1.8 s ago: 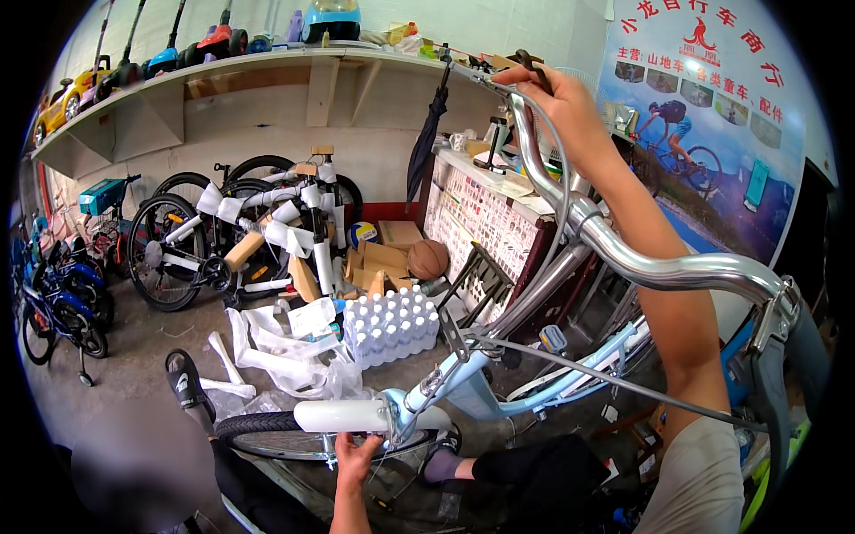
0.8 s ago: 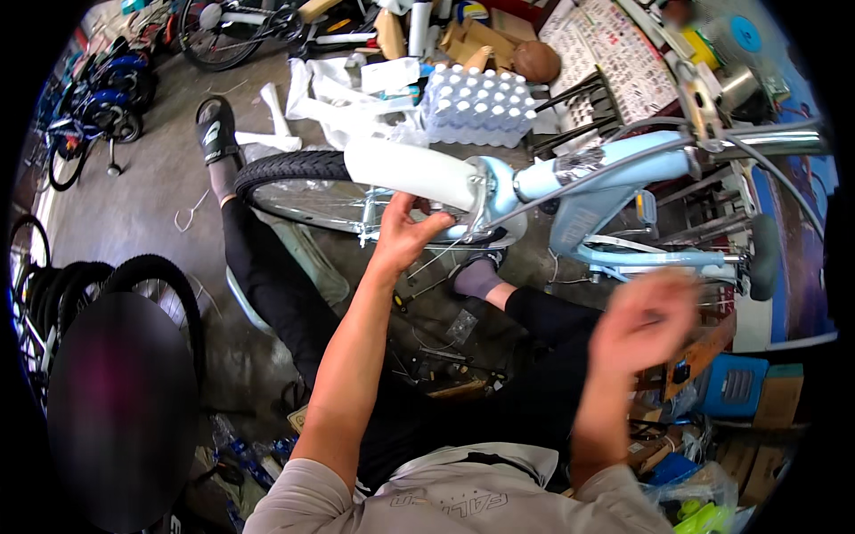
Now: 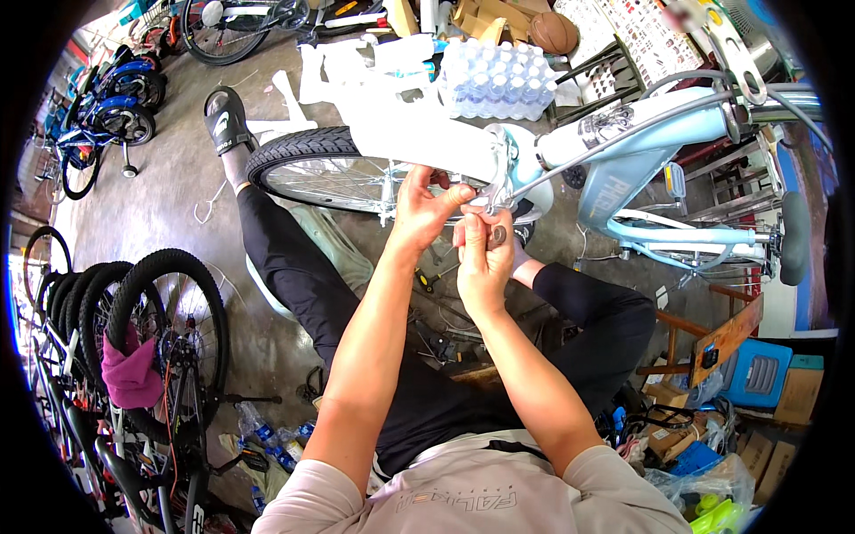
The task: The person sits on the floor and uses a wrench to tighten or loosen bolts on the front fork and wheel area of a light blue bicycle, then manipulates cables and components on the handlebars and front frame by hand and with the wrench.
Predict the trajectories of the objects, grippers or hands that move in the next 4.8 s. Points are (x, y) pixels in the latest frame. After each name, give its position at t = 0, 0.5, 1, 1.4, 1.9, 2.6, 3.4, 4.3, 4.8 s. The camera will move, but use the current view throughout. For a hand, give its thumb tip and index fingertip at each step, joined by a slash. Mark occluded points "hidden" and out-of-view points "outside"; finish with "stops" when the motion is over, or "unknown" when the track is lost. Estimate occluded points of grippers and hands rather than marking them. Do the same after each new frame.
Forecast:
metal ring wrench: (493, 239) (520, 256) (509, 257) (510, 256) (502, 254) (501, 255) (473, 238) (467, 246) (481, 258)
right hand: (472, 219)/(467, 216) (510, 218)/(498, 211) (514, 211)/(493, 221) (509, 211)/(494, 221) (505, 212)/(488, 220) (511, 213)/(494, 215) (478, 224)/(467, 230) (473, 226)/(471, 232) (486, 232)/(472, 240)

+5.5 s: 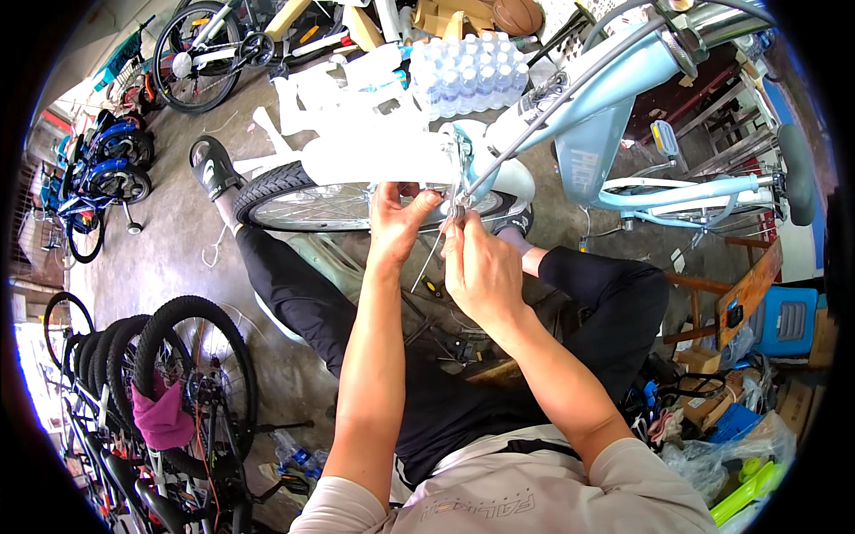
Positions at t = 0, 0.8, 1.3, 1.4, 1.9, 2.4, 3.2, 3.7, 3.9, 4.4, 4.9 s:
metal ring wrench: (457, 243) (492, 241) (460, 239) (460, 239) (460, 238) (460, 241) (468, 241) (459, 233) (457, 236) (444, 247) (448, 244)
right hand: (451, 230)/(453, 234) (489, 215)/(485, 228) (448, 227)/(458, 224) (446, 226)/(458, 223) (453, 228)/(464, 225) (440, 251)/(450, 237) (460, 233)/(457, 245) (444, 232)/(449, 222) (443, 231)/(450, 222) (422, 252)/(438, 229) (426, 261)/(441, 228)

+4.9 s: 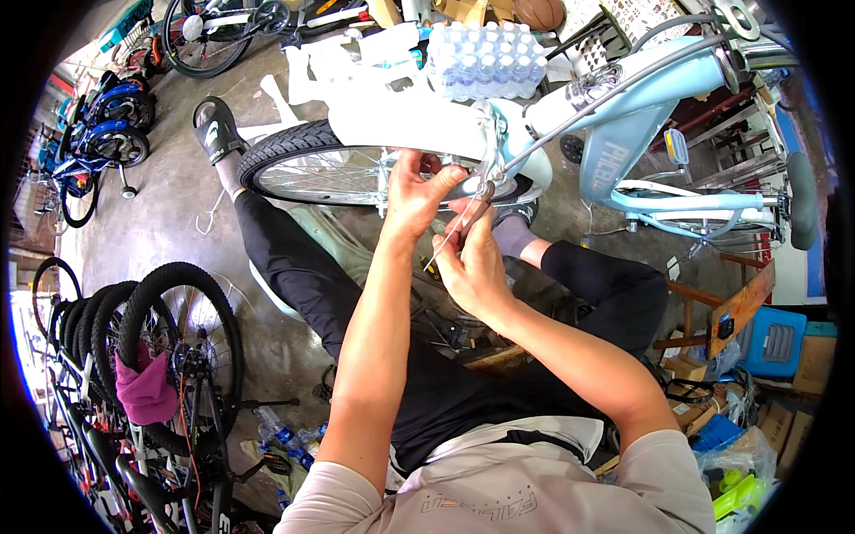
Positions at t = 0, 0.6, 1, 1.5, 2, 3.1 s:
metal ring wrench: (462, 224) (507, 253) (512, 236) (531, 217) (540, 237) (427, 296)
left hand: (465, 172)/(444, 152) (473, 172)/(452, 154) (474, 173)/(453, 153) (476, 172)/(455, 153) (469, 175)/(450, 151) (441, 300)/(450, 306)
right hand: (437, 240)/(456, 207) (479, 290)/(486, 280) (487, 296)/(509, 304) (516, 273)/(544, 282) (527, 238)/(538, 265) (744, 106)/(737, 115)

